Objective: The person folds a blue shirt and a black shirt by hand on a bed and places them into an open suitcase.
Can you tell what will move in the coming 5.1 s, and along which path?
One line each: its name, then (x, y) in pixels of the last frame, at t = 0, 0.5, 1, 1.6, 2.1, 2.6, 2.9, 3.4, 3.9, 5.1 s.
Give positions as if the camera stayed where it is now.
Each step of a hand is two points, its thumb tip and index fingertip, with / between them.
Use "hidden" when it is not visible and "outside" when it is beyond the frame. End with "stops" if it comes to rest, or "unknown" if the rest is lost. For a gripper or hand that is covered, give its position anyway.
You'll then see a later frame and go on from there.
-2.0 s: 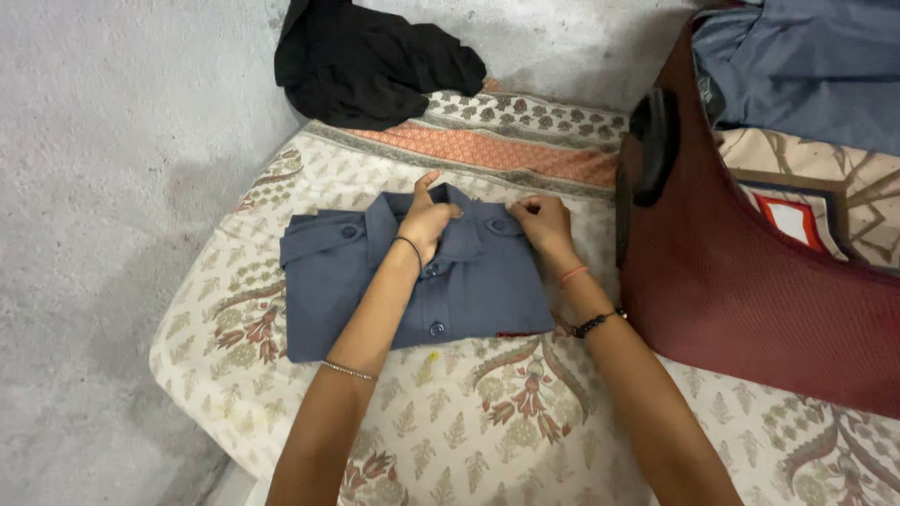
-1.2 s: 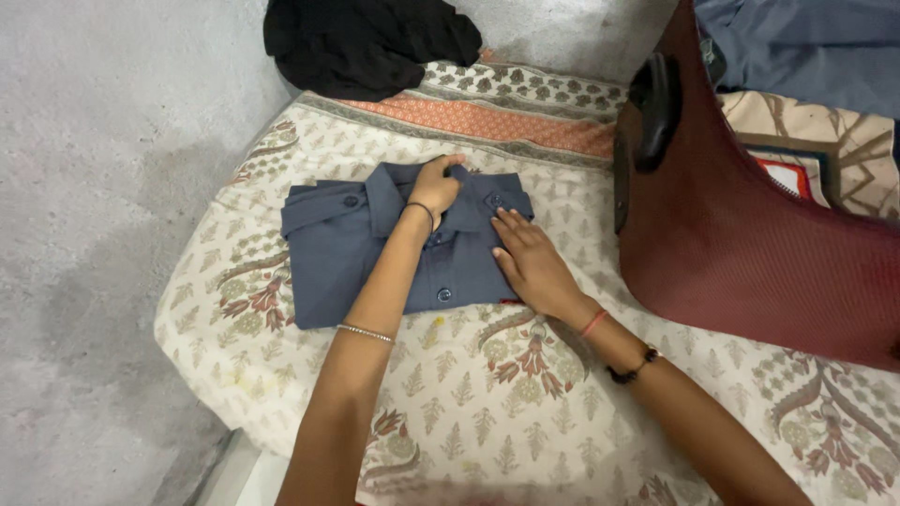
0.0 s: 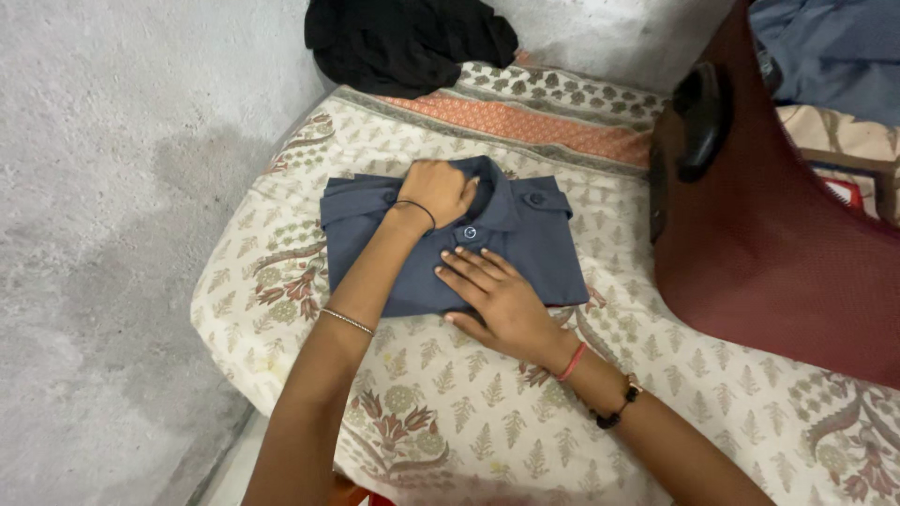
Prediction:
blue collared shirt: (454, 246) (454, 249) (453, 252) (465, 257) (463, 249) (456, 253) (456, 253) (455, 250) (462, 253) outside
left hand: (475, 183)/(450, 193) (354, 185)/(348, 185) (353, 191)/(350, 193) (376, 191)/(365, 198) (372, 190)/(364, 193) (413, 250)/(412, 231) (406, 248)/(390, 215) (373, 242)/(321, 224) (366, 236)/(340, 252) outside
right hand: (447, 319)/(439, 271) (435, 293)/(433, 267) (421, 186)/(426, 172) (423, 181)/(439, 182) (414, 185)/(426, 165) (418, 358)/(395, 309) (516, 310)/(505, 259) (565, 253)/(578, 233) (564, 227)/(556, 238) outside

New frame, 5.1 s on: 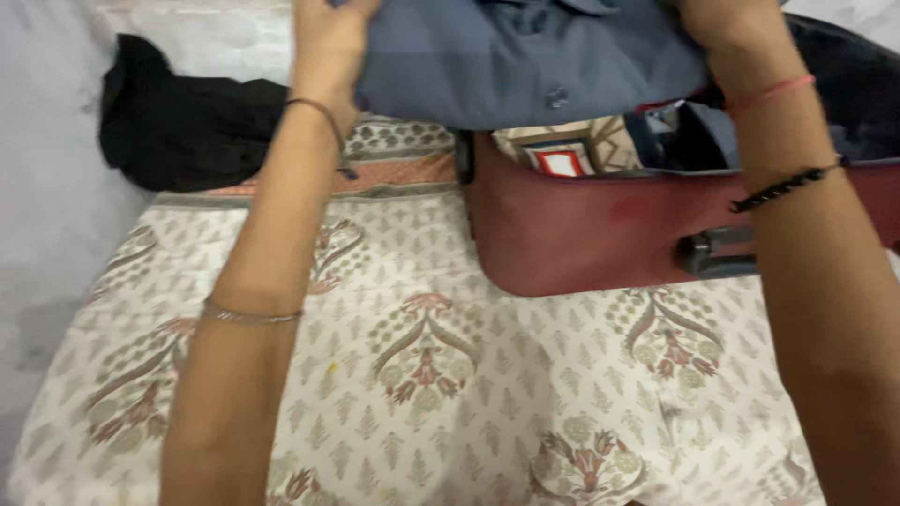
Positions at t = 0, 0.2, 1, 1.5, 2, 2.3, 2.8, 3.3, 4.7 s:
blue collared shirt: (532, 42) (637, 60) (729, 91) (824, 103) (804, 117) (818, 125) (787, 134) (797, 135) hidden
left hand: outside (507, 3)/outside (631, 46)/(611, 33) (752, 70)/(736, 54) (744, 94)/(692, 32) (803, 107)/(814, 36) (743, 146)/(741, 89) (721, 100)/(721, 37) (234, 191)/(211, 134)
right hand: outside/(658, 1) (746, 26)/(752, 25) (827, 70)/(847, 65) outside outside (841, 87)/(849, 72) (818, 128)/(821, 108) (745, 96)/(754, 48) (240, 192)/(213, 135)

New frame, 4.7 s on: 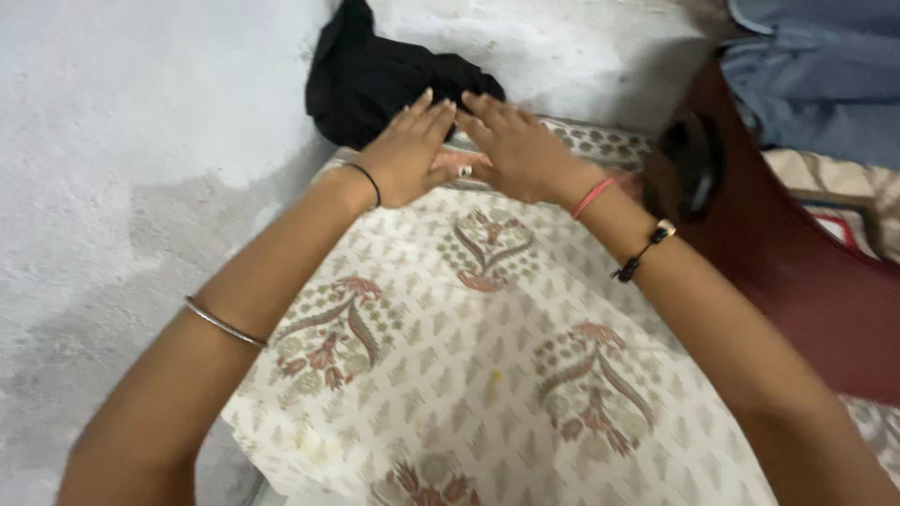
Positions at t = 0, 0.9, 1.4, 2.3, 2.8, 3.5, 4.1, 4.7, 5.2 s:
black buttoned shirt: (382, 82) (382, 82) (382, 82) (386, 116) (431, 97) (465, 159) (508, 250) (530, 249) (515, 225)
left hand: (456, 169)/(449, 107) (400, 191)/(393, 148) (401, 159)/(367, 110) (396, 148)/(362, 115) (344, 122)/(364, 124) (428, 147)/(416, 115) (457, 292)/(446, 228) (464, 289)/(452, 224) (431, 173)/(440, 152)
right hand: (466, 171)/(458, 109) (408, 185)/(403, 147) (402, 152)/(408, 102) (411, 125)/(419, 98) (477, 105)/(475, 64) (520, 183)/(503, 149) (531, 250)/(518, 197) (589, 273)/(570, 254) (590, 253)/(613, 226)

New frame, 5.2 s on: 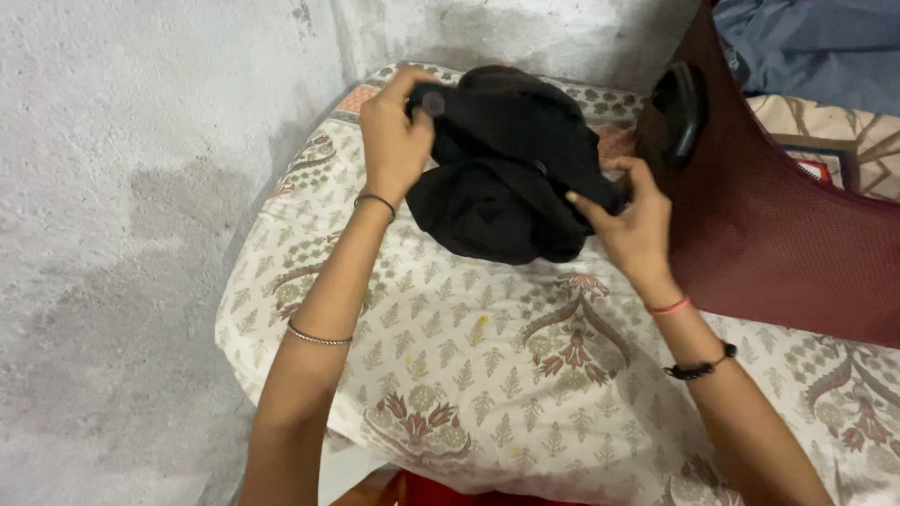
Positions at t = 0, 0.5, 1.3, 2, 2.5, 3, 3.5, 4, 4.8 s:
black buttoned shirt: (506, 166) (501, 186) (492, 131) (453, 191) (456, 198) (507, 261) (473, 302) (486, 306) (495, 294)
left hand: (423, 112)/(432, 88) (446, 214)/(445, 171) (400, 105)/(393, 76) (337, 218)/(284, 135) (335, 198)/(309, 155) (302, 218)/(304, 174) (315, 332)/(326, 324) (311, 279)/(308, 255) (352, 238)/(383, 204)
right hand: (580, 194)/(603, 167) (550, 223)/(581, 212) (599, 172)/(595, 153) (538, 176)/(560, 111) (538, 191)/(531, 172) (631, 267)/(637, 250) (407, 199)/(404, 167) (394, 265)/(374, 241) (391, 245)/(365, 233)

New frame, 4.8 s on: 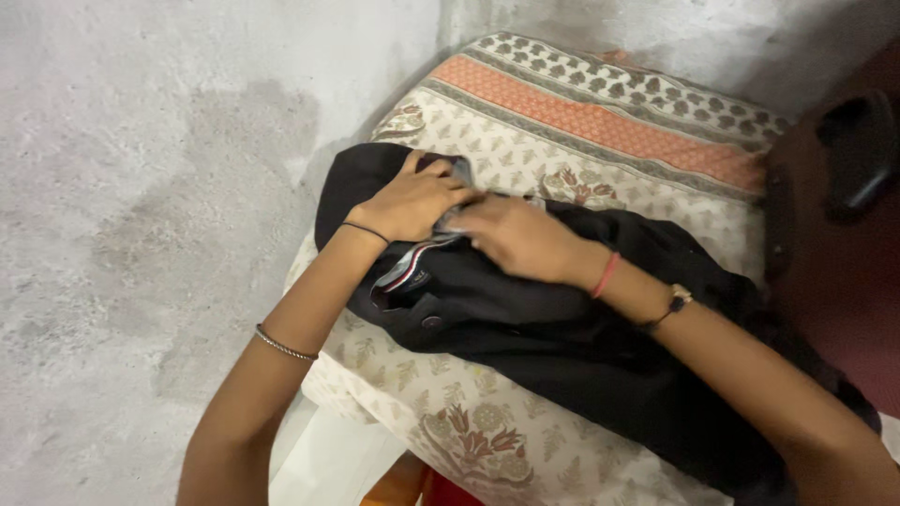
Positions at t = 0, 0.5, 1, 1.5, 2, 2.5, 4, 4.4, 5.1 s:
black buttoned shirt: (591, 316) (599, 310) (588, 327) (587, 293) (587, 250) (602, 279) (590, 264) (601, 243) (611, 271)
left hand: (436, 221)/(476, 191) (406, 180)/(413, 156) (495, 217)/(494, 188) (545, 124)/(545, 91) (424, 129)/(403, 103) (484, 176)/(499, 143) (461, 141)/(457, 118) (471, 128)/(473, 122) (481, 218)/(476, 204)
right hand: (483, 240)/(457, 221) (573, 203)/(587, 182) (583, 258)/(581, 210) (546, 169)/(545, 131) outside (545, 128)/(543, 97) (493, 213)/(489, 178) (507, 292)/(517, 267) (555, 184)/(560, 152)

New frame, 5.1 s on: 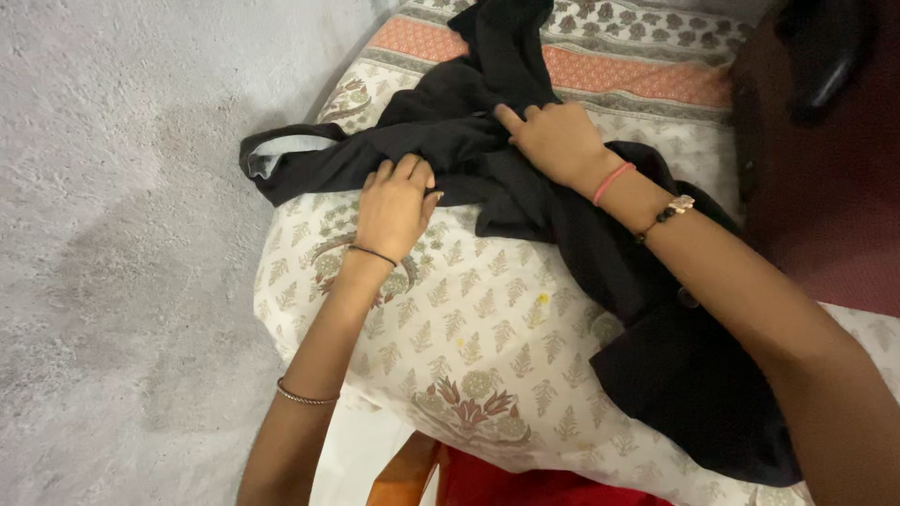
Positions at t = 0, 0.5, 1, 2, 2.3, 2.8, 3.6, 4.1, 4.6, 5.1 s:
black buttoned shirt: (584, 225) (583, 199) (570, 201) (572, 265) (554, 226) (538, 263) (536, 263) (525, 264) (524, 260) (525, 252)
left hand: (439, 196)/(429, 183) (429, 209)/(435, 200) (435, 204)/(428, 202) (457, 227)/(432, 157) (372, 276)/(376, 232) (331, 305)/(318, 241) (393, 256)/(350, 257) (317, 307)/(301, 315) (296, 201)/(272, 218) (340, 187)/(324, 178)
right hand: (512, 143)/(510, 109) (498, 257)/(540, 242) (483, 266)/(528, 256) (465, 138)/(472, 150) (512, 310)/(493, 253) (487, 388)/(460, 351) (368, 421)/(352, 399) (468, 193)/(468, 173) (453, 196)/(445, 173) (451, 163)/(450, 137)

